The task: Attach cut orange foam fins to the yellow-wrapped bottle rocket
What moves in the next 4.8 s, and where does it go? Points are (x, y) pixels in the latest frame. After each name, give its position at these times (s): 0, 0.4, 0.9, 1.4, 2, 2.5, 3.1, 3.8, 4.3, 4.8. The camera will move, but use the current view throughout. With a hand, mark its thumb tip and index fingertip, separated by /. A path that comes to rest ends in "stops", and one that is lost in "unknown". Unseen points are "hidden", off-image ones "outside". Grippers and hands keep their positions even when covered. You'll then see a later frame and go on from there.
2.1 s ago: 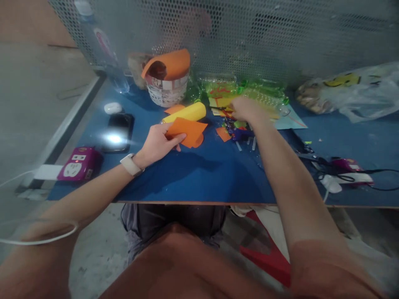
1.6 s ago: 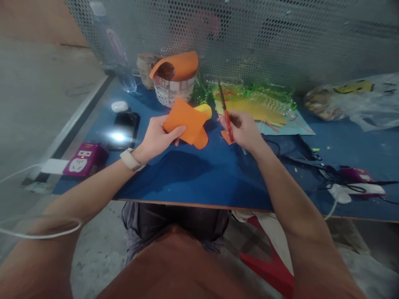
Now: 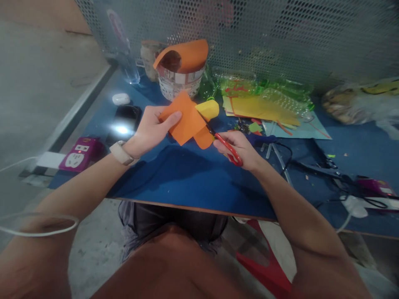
small orange rectangular sheet: (185, 119) (187, 121) (187, 122) (189, 126) (188, 127) (188, 130) (188, 133) (189, 137) stops
red and yellow handled scissors: (223, 143) (221, 144) (218, 142) (219, 145) (217, 143) (216, 143) (214, 143) (213, 143) (214, 140) (240, 113)
left hand: (187, 112)/(172, 127) (190, 116)/(173, 131) stops
right hand: (206, 143)/(227, 151) (205, 146)/(226, 151) (203, 143)/(223, 152) (203, 143)/(223, 153) (203, 141)/(224, 153) (201, 143)/(223, 153) (200, 143)/(220, 153) (200, 143)/(218, 154) (203, 138)/(217, 152) (229, 116)/(239, 122)

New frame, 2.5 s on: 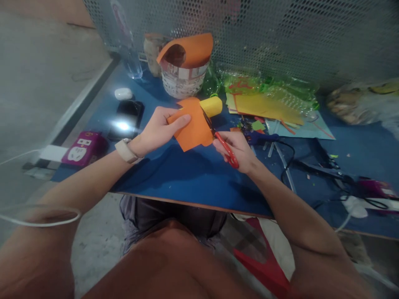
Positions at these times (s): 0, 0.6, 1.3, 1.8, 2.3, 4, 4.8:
small orange rectangular sheet: (191, 126) (191, 129) (192, 133) (192, 133) (194, 134) (186, 118) (195, 138)
red and yellow handled scissors: (219, 140) (217, 140) (216, 139) (217, 136) (243, 110) (263, 99) (263, 99)
right hand: (204, 139)/(225, 151) (203, 139)/(222, 151) (203, 139)/(220, 151) (205, 135)/(219, 149) (232, 113)/(242, 119) unknown

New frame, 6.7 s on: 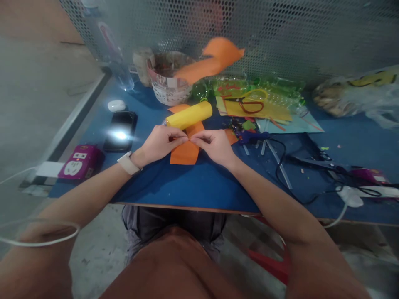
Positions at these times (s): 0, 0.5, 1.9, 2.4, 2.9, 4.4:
small orange rectangular sheet: (185, 152) (185, 153) (188, 154) (189, 156) stops
large orange sheet with cutouts: (212, 60) (212, 60) (212, 60) (195, 45) (172, 60) (178, 65)
left hand: (187, 139)/(187, 143) (186, 139)/(186, 143) (189, 142)/(188, 146) (191, 144)/(191, 148) (192, 147)/(192, 150) (192, 144)/(193, 146)
right hand: (187, 139)/(189, 143) (189, 140)/(188, 143) (209, 110)/(214, 91) (174, 62)/(178, 32) (152, 57)/(164, 71) (194, 144)/(194, 149)

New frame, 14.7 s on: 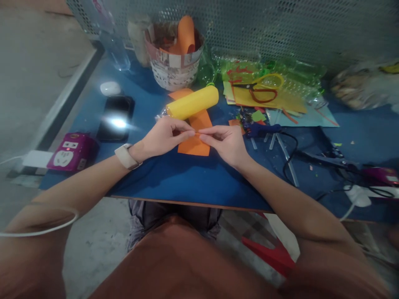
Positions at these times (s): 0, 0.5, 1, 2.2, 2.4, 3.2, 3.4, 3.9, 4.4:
small orange rectangular sheet: (194, 145) (193, 144) (194, 143) (195, 139) (195, 139) (195, 139) (195, 138) stops

